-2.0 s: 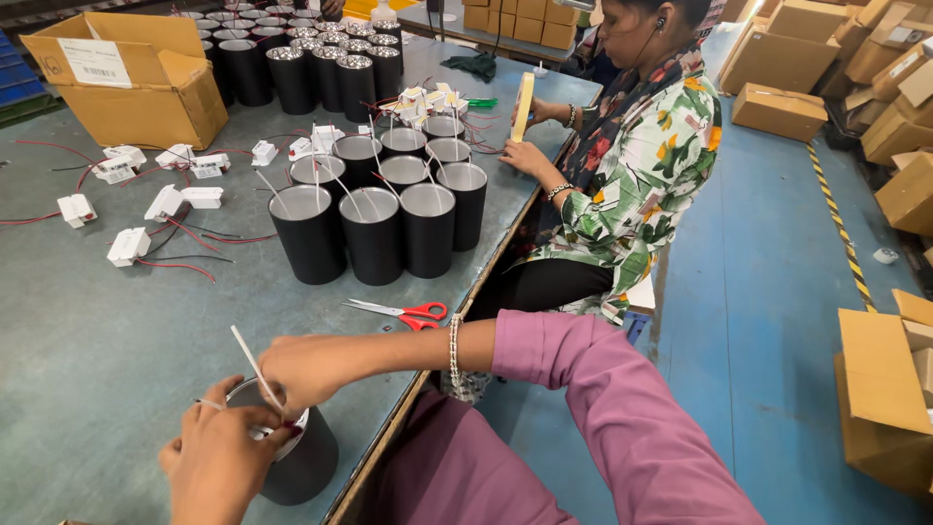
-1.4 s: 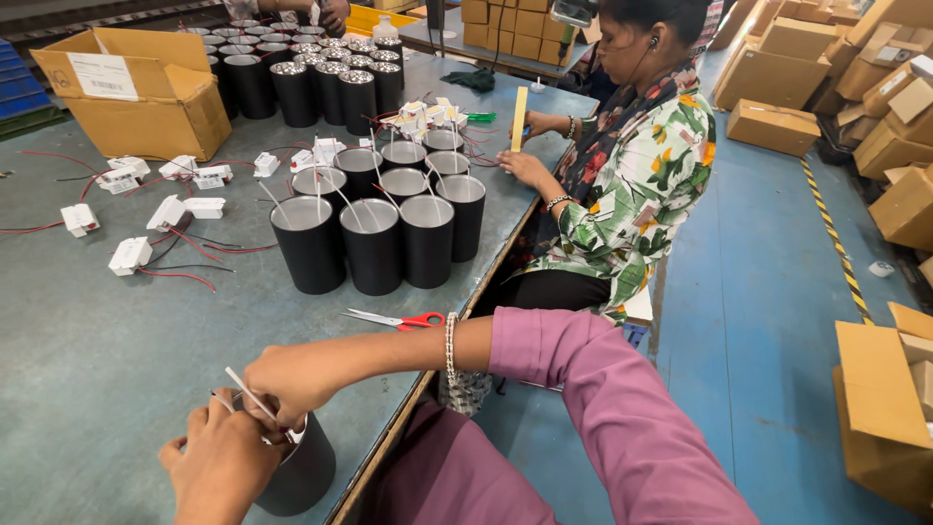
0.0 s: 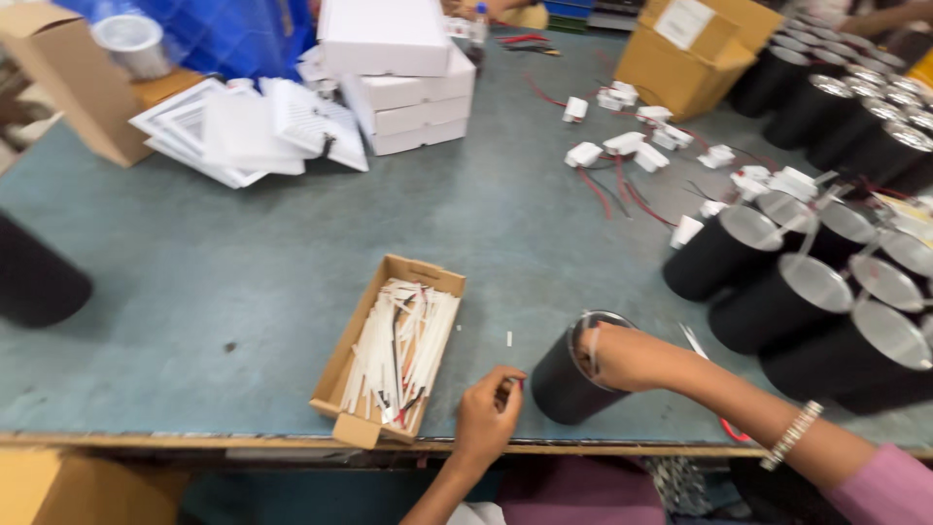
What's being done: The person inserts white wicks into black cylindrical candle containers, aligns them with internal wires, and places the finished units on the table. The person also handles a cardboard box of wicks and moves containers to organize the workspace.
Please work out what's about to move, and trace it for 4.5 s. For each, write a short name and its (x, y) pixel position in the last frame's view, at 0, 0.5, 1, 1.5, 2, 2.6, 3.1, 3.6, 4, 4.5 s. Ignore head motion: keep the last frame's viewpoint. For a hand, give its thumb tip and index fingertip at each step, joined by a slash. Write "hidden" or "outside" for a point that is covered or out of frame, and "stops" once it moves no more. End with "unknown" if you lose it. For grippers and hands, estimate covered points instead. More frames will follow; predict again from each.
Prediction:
black cylindrical container: (573, 376) (564, 371) (596, 361) (589, 359) (843, 393) (694, 266) (658, 229) (652, 238) stops
black cylindrical container: (32, 274) (32, 274) (32, 274) outside (225, 279) (510, 324) (595, 353) (573, 361) (570, 358) (559, 373)
thin white wick tube: (593, 350) (582, 342) (651, 337) (785, 375) outside (736, 240) hidden hidden hidden hidden
left hand: (517, 385)/(520, 376) (513, 386)/(516, 378) (514, 396)/(520, 386) (34, 257)/outside unknown
right hand: (592, 376)/(586, 372) (588, 368)/(586, 362) (610, 366)/(649, 303) (568, 387)/(633, 346) (809, 407)/(932, 416) (674, 271)/(742, 255) (635, 248)/(703, 208) (620, 368)/(607, 327) (601, 350)/(605, 350) (606, 363)/(598, 345)

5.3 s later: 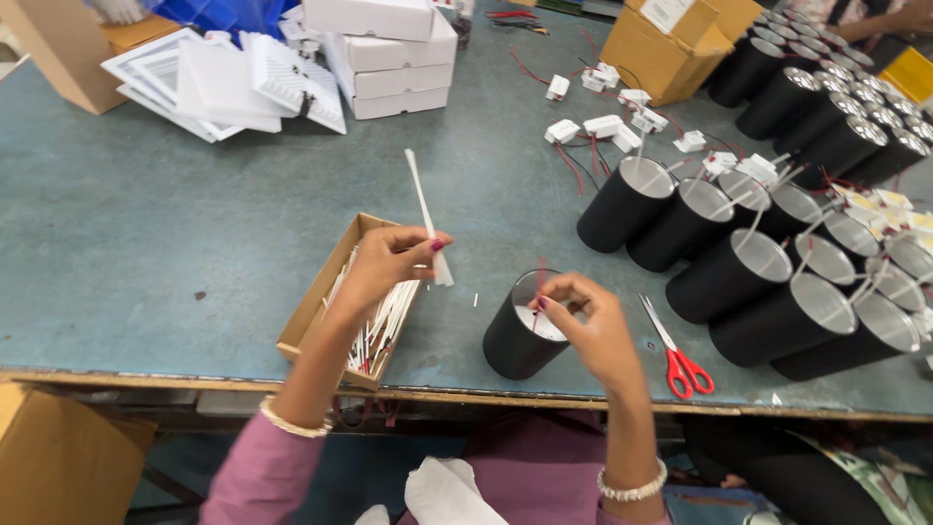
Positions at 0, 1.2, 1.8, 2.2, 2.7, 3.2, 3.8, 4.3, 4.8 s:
thin white wick tube: (426, 216) (471, 220) (530, 229) (582, 245) (644, 266) (635, 266) (612, 251) (618, 248) (575, 261)
thin white wick tube: (429, 223) (466, 219) (543, 239) (544, 248) (527, 274) (528, 266) (542, 264) (563, 298) (556, 326)
left hand: (433, 245)/(442, 243) (493, 239)/(497, 244) (554, 281)/(547, 286) (569, 298)/(559, 293) (538, 300)/(538, 300) (545, 292)/(548, 292) (531, 303)/(529, 304) (539, 321)/(535, 306) (542, 325)/(536, 309)
right hand: (545, 302)/(542, 298) (546, 297)/(541, 300) (566, 311)/(556, 298) (569, 313)/(566, 299) (581, 304)/(576, 297) (578, 305)/(577, 300) (565, 297)/(569, 297) (563, 295)/(564, 295) (553, 315)/(557, 314)

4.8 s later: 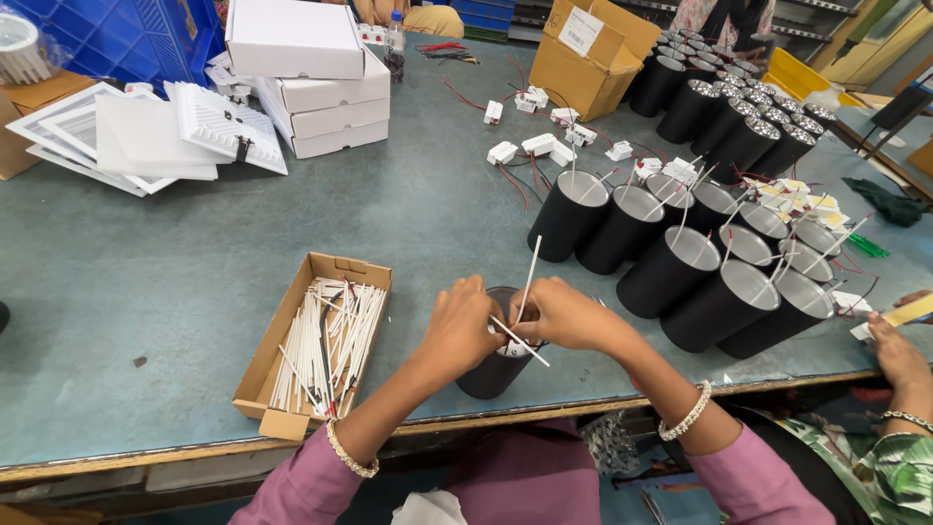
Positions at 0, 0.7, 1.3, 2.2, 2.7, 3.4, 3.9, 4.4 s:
thin white wick tube: (529, 277) (546, 279) (550, 295) (531, 304) (523, 290) (474, 296) (491, 294) (497, 288)
thin white wick tube: (519, 341) (521, 357) (521, 328) (521, 344) (497, 334) (414, 392) (425, 389) (429, 390)
left hand: (505, 342)/(498, 327) (503, 335)/(501, 324) (512, 352)/(511, 330) (532, 342)/(520, 330) (508, 326)/(505, 307) (440, 364)/(446, 355) stops
right hand: (515, 332)/(519, 330) (526, 328)/(527, 328) (537, 315)/(531, 317) (513, 323)/(538, 328) (533, 313)/(520, 276) (502, 349)/(499, 346) (496, 343)/(497, 339) (500, 332)/(494, 331)

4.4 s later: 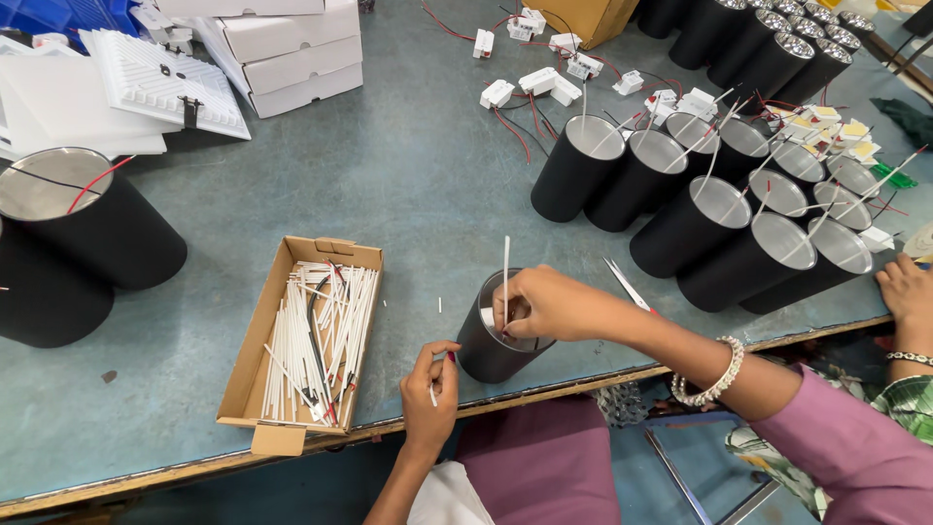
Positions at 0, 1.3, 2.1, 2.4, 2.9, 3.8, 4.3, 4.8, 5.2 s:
thin white wick tube: (506, 280) (525, 320) (524, 332) (524, 332) (524, 332) (524, 332) (524, 332) hidden hidden
thin white wick tube: (433, 394) (393, 431) (421, 270) (413, 268) (414, 272) (561, 191) (609, 225) (545, 248) (526, 271)
left hand: (448, 359)/(456, 349) (407, 357)/(423, 339) (463, 264)/(469, 253) (458, 263)/(463, 252) (457, 269)/(462, 260) (520, 286)/(516, 264) (525, 303)/(518, 297) (508, 308)/(514, 298) (507, 303)/(503, 294)
right hand: (512, 331)/(504, 328) (527, 354)/(520, 336) (513, 282)/(503, 286) (511, 287)/(500, 290) (510, 288)/(499, 293) (536, 267)/(531, 265) (548, 273)/(544, 267) (526, 297)/(526, 289) (526, 306)/(517, 289)

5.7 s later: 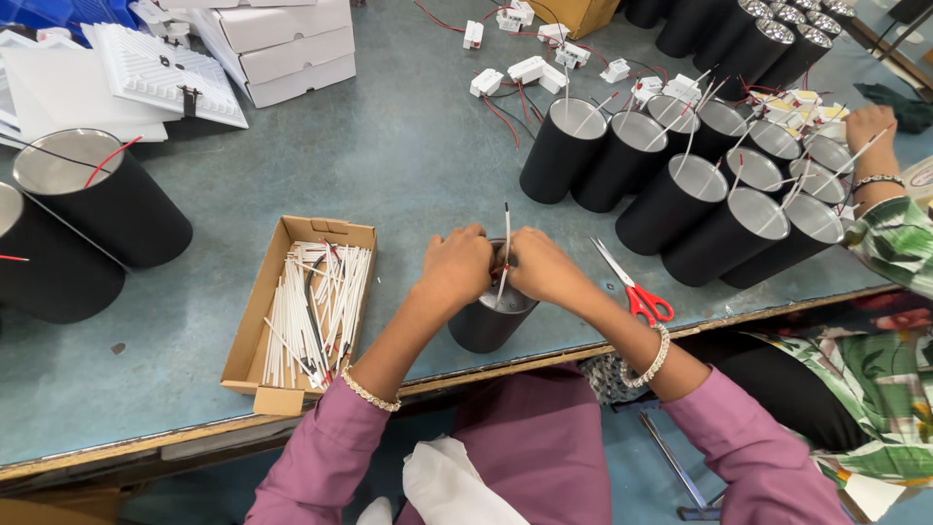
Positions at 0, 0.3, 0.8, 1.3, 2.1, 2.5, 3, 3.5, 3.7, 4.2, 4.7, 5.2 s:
black cylindrical container: (491, 302) (492, 302) (499, 289) (503, 285) (799, 291) (798, 291) (802, 251) (798, 236) (790, 248) stops
black cylindrical container: (105, 198) (105, 198) (105, 198) (105, 198) (105, 198) (105, 198) (105, 198) (105, 198) (105, 198) (105, 198) (105, 198) (130, 204)
thin white wick tube: (507, 242) (504, 246) (508, 235) (513, 227) (857, 252) (857, 251) (853, 215) (855, 200) (859, 202) hidden hidden hidden
left hand: (484, 275)/(485, 263) (484, 274)/(484, 265) (442, 270)/(459, 252) (424, 314)/(438, 310) (424, 312)/(430, 308) (405, 309)/(406, 309) (424, 302)/(430, 309) (431, 298)/(433, 298) (437, 299)/(426, 281) (444, 330)/(390, 283) (66, 253)/outside (80, 176)/(46, 172)
right hand: (503, 272)/(494, 268) (510, 270)/(500, 267) (517, 288)/(529, 233) (483, 332)/(537, 277) (753, 304)/(830, 299) (754, 302)/(829, 295) (755, 267)/(833, 259) (759, 270)/(819, 253) (764, 276)/(814, 265) (671, 397)/(669, 391) (601, 389)/(585, 386) (597, 380)/(582, 378)

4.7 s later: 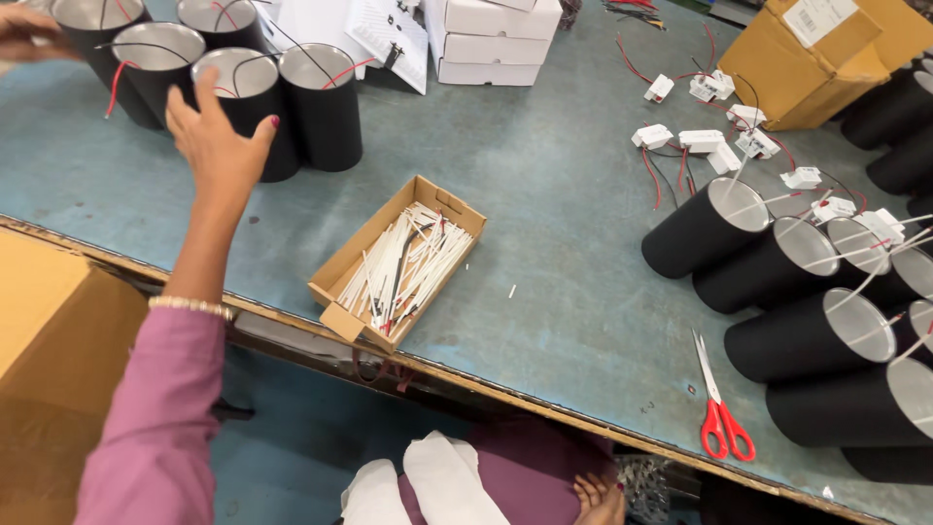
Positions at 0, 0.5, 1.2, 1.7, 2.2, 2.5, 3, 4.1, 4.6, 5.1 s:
black cylindrical container: (322, 105) (333, 105) (550, 188) (573, 262) stops
black cylindrical container: (251, 111) (263, 109) (574, 267) (581, 337) stops
thin white wick tube: hidden hidden hidden hidden hidden hidden (512, 364) (820, 304) (805, 278) (806, 278)
thin white wick tube: hidden hidden hidden hidden hidden hidden (498, 364) (641, 295) stops
left hand: (273, 121)/(210, 66) (304, 76)/(284, 64) (569, 212)/(556, 185) (596, 281)/(589, 265) (440, 267)/(414, 258) (425, 254)/(411, 257) (501, 358)/(501, 361) (638, 322)/(636, 315) stops
right hand: (627, 474)/(611, 463) (629, 461)/(613, 450) (612, 481)/(599, 472) (607, 460)/(594, 452) (593, 435)/(580, 431) (579, 440)/(566, 439) (524, 466)/(512, 435) (720, 304)/(729, 279) (707, 297)/(718, 273) (707, 298)/(711, 283)

